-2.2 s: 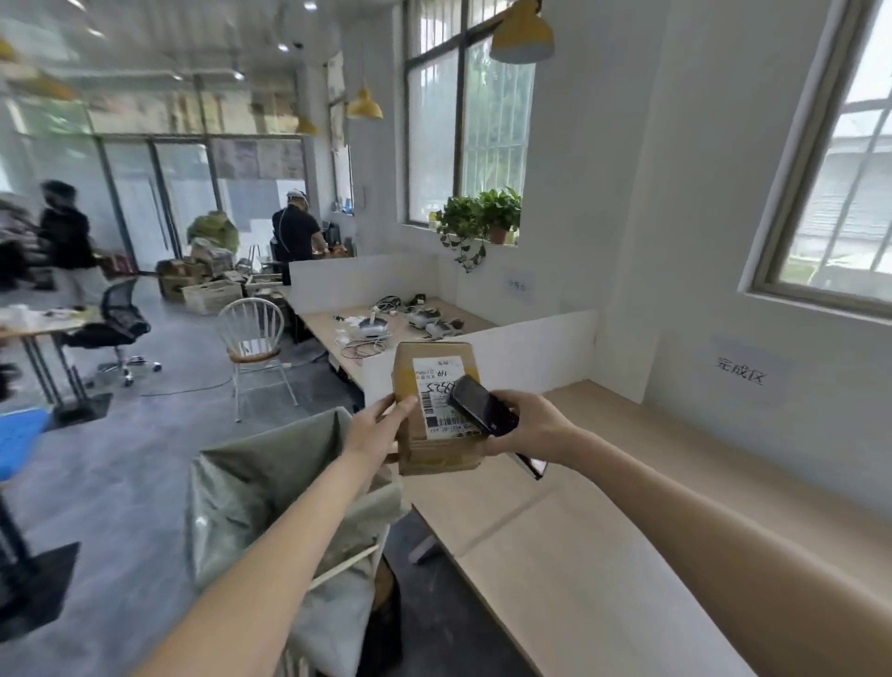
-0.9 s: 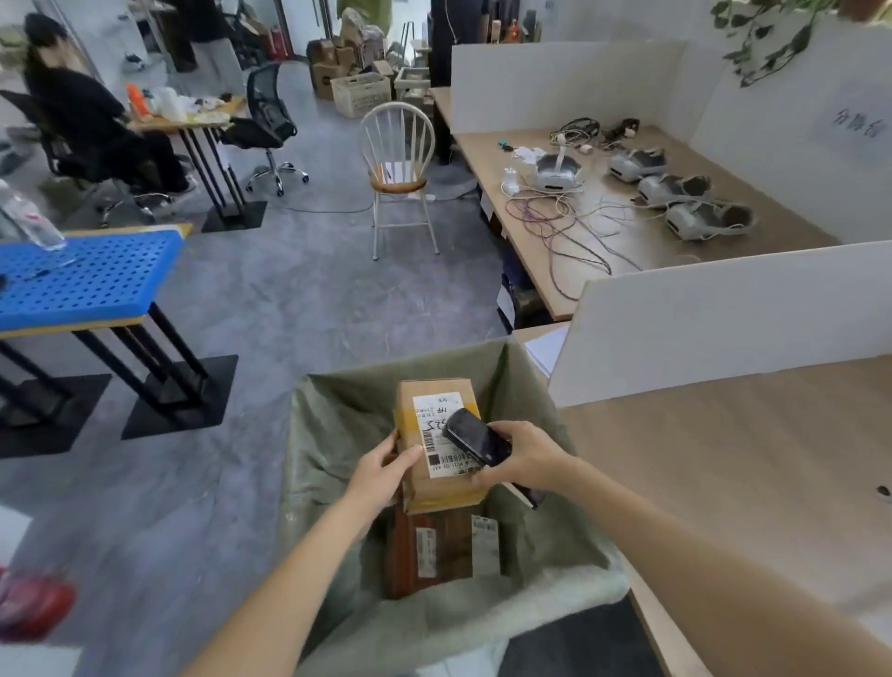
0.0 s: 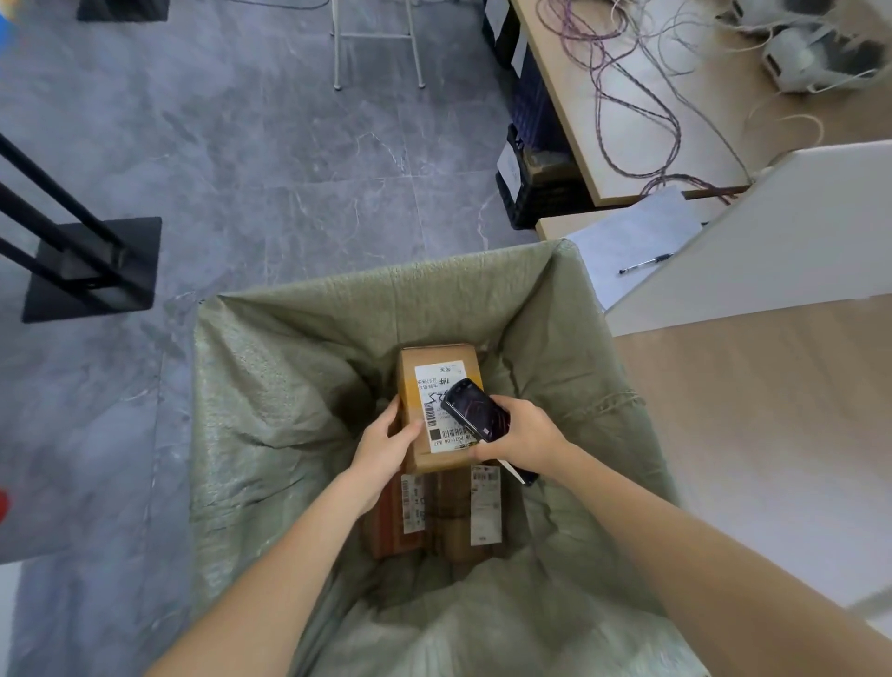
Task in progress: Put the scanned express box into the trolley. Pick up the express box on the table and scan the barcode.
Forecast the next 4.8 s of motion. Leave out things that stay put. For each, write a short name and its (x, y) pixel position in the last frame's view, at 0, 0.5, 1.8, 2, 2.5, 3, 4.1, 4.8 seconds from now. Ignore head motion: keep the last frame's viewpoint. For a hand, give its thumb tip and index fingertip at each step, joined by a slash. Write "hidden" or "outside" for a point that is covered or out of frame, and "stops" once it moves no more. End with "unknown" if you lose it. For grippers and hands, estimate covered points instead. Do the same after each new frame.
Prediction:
black handheld barcode scanner: (477, 412) (499, 419) hidden hidden hidden hidden hidden hidden
yellow-taped box with handwritten number label: (442, 406) (428, 439) hidden hidden hidden hidden hidden hidden
right hand: (469, 456)/(479, 425) (489, 467)/(501, 424) unknown

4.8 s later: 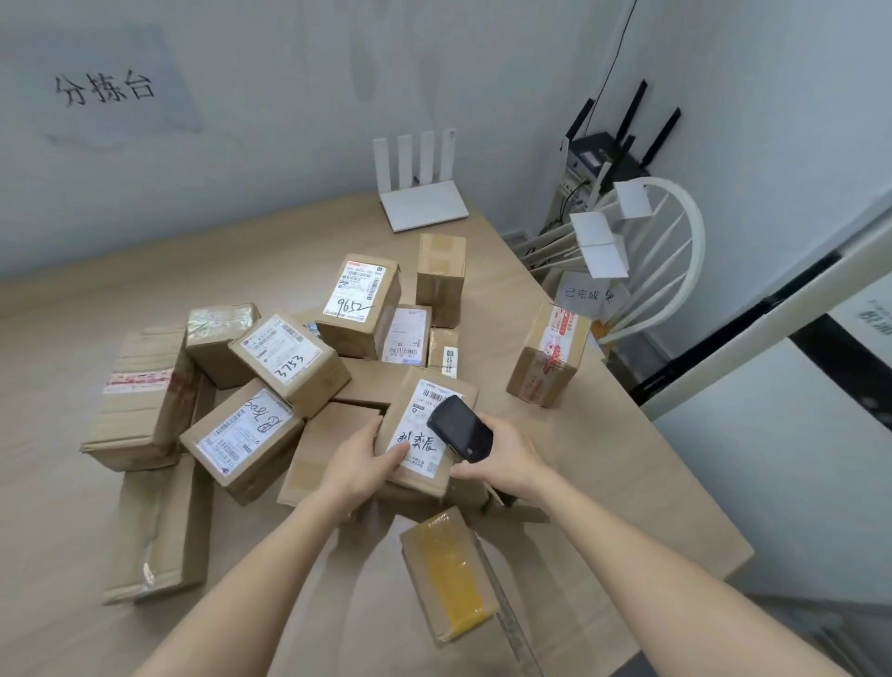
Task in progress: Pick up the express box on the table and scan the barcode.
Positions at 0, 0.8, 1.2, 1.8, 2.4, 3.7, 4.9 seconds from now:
black handheld barcode scanner: (461, 429) (399, 324) outside hidden hidden hidden hidden
cardboard box with handwritten Chinese name: (425, 434) (357, 333) outside hidden hidden hidden hidden
left hand: (409, 443)/(385, 420) (339, 381)/(296, 334) outside unknown
right hand: (449, 474)/(460, 437) (379, 394)/(394, 338) outside unknown

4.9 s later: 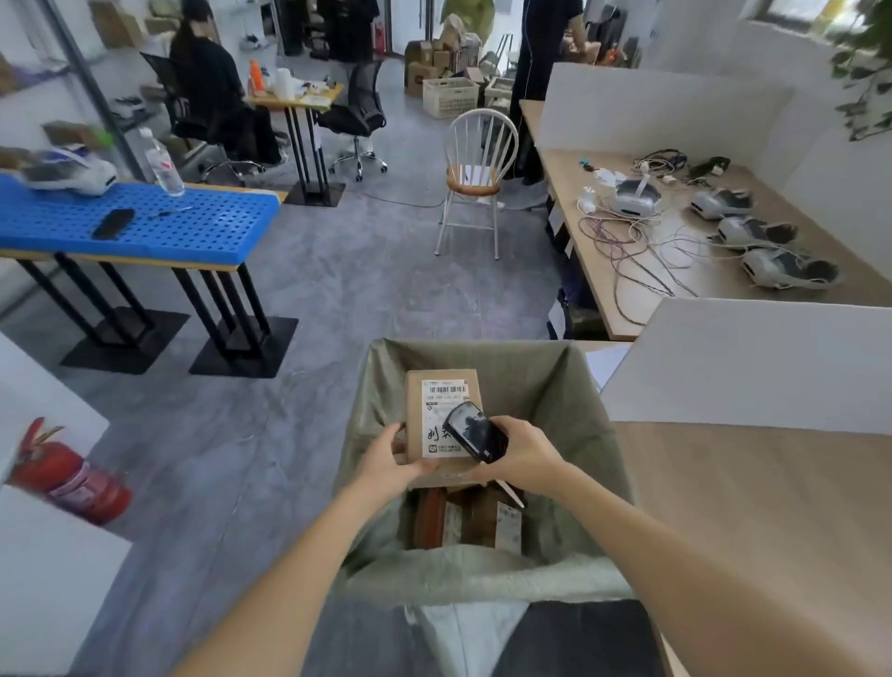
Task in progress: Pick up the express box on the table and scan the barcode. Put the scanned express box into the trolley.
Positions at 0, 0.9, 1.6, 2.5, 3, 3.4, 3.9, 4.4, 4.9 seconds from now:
black handheld barcode scanner: (477, 433) (479, 478) (567, 405) hidden hidden hidden hidden hidden hidden
cardboard box with handwritten Chinese name: (445, 423) (447, 501) (454, 510) hidden hidden hidden hidden hidden hidden
left hand: (440, 467)/(408, 426) (425, 508)/(394, 483) (477, 408)/(454, 372) outside unknown
right hand: (462, 479)/(477, 439) (478, 510)/(484, 475) (556, 441)/(571, 398) unknown

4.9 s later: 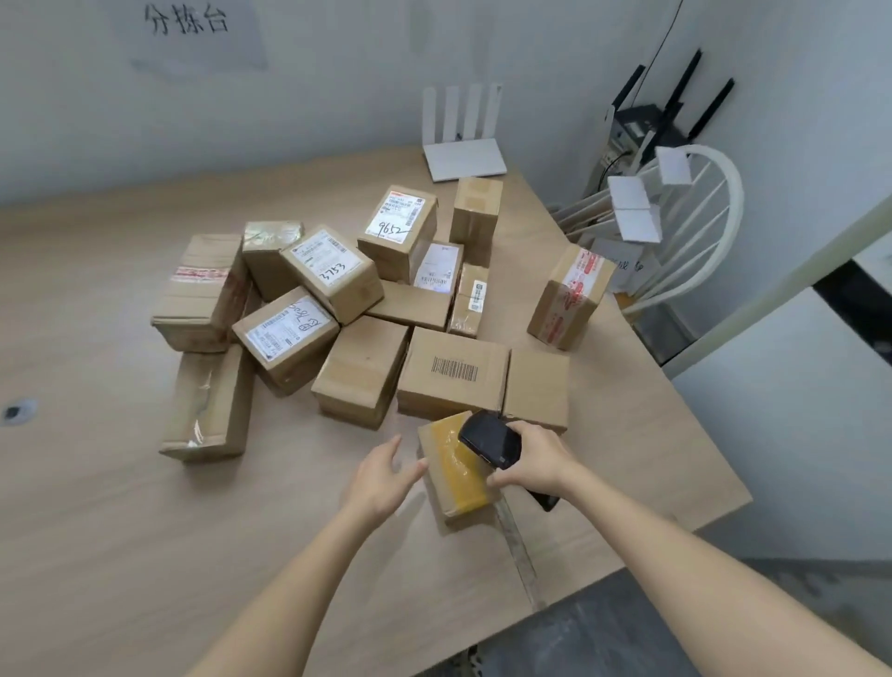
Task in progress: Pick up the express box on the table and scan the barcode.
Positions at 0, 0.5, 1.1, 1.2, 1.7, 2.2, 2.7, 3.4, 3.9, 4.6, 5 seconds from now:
black handheld barcode scanner: (493, 441) (488, 451) (498, 275) (505, 228) (521, 47) (510, 60) (442, 67) hidden hidden hidden hidden
small box with wide yellow tape: (457, 466) (454, 458) (427, 280) (423, 239) (373, 48) (355, 76) (302, 103) outside hidden hidden hidden
left hand: (428, 456)/(396, 430) (454, 472)/(424, 445) (448, 299)/(388, 245) (434, 245)/(372, 193) (298, 12)/(330, 47) (325, 94)/(242, 42) (306, 98)/(180, 88) unknown
right hand: (483, 486)/(497, 444) (478, 495)/(486, 442) (480, 336)/(485, 293) (479, 300)/(490, 257) (477, 144)/(503, 82) (474, 175)/(481, 82) (428, 210)/(419, 79) unknown

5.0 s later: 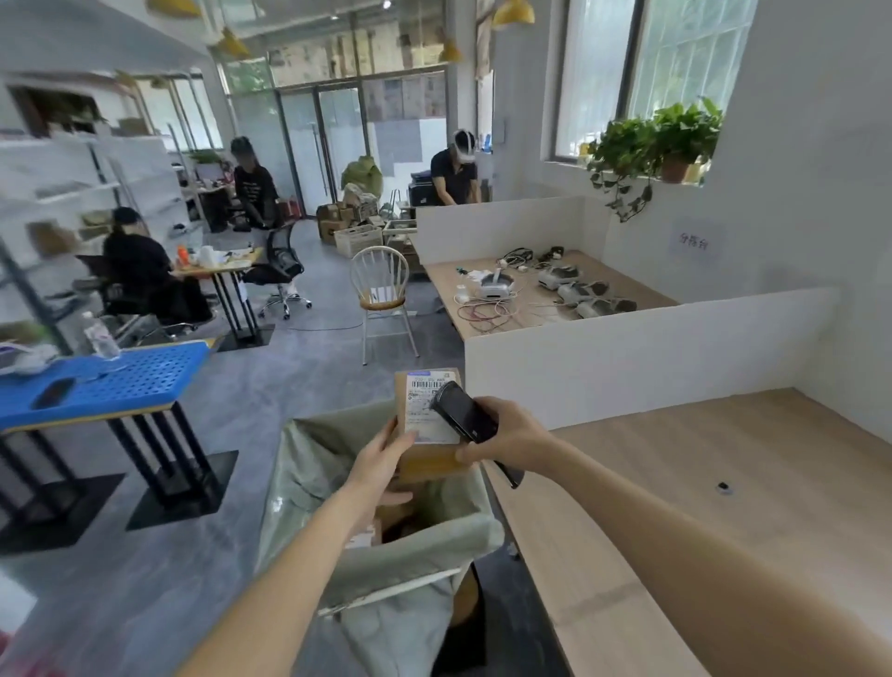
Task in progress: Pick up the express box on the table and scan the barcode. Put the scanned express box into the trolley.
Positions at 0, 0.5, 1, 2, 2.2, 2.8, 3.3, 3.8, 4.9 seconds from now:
black handheld barcode scanner: (467, 415) (395, 416) (406, 461) (431, 457) (446, 441) (538, 416) outside hidden hidden
small box with wide yellow tape: (429, 423) (371, 431) (393, 480) (415, 520) (415, 520) (415, 520) hidden hidden hidden
left hand: (415, 428)/(404, 417) (358, 437)/(345, 422) (371, 480)/(365, 473) (375, 479)/(368, 465) (384, 466)/(374, 447) (456, 434)/(444, 395) (661, 622)/(639, 524) unknown
right hand: (453, 459)/(461, 417) (390, 449)/(396, 418) (403, 484)/(408, 469) (426, 481)/(434, 460) (445, 471)/(449, 447) (539, 461)/(546, 420) outside unknown

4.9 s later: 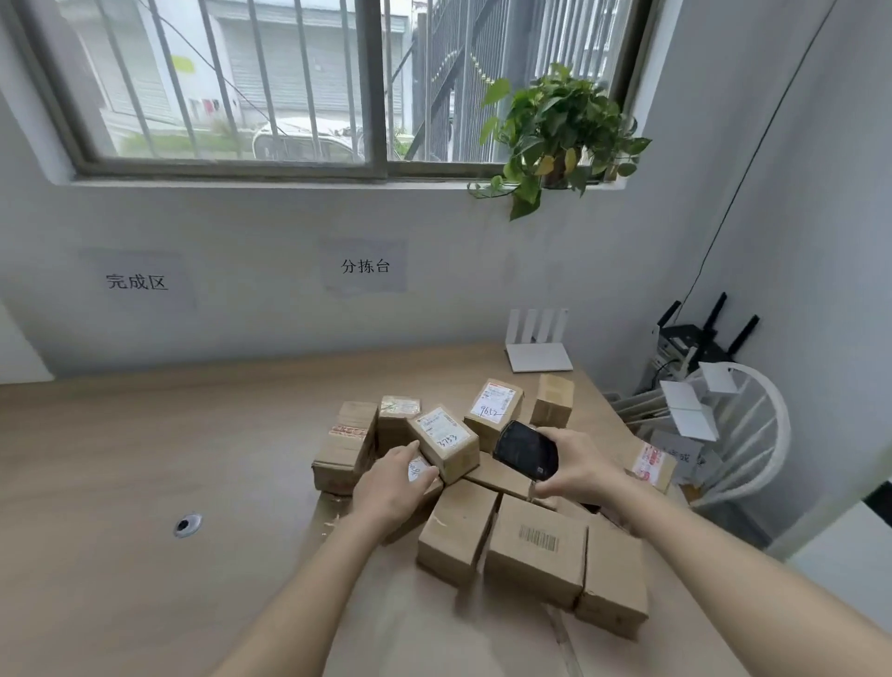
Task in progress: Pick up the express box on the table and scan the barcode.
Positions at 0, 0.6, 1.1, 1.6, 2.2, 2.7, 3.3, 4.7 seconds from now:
black handheld barcode scanner: (527, 451) (488, 417) (464, 419) (460, 419) (474, 372) (487, 326) (562, 295) (368, 344)
cardboard box marked 3753: (445, 442) (445, 442) (445, 442) (442, 440) (450, 388) (458, 329) (480, 312) (293, 336)
left hand: (434, 464)/(415, 434) (433, 442)/(422, 427) (439, 437)/(423, 439) (445, 435)/(429, 438) (448, 387)/(428, 377) (457, 332)/(431, 311) (491, 323)/(451, 292) (246, 365)/(233, 341)
right hand: (527, 497)/(524, 449) (491, 444)/(493, 419) (467, 441)/(469, 422) (461, 440)/(463, 426) (474, 398)/(477, 383) (482, 356)/(486, 326) (565, 335)/(567, 280) (383, 425)/(365, 346)

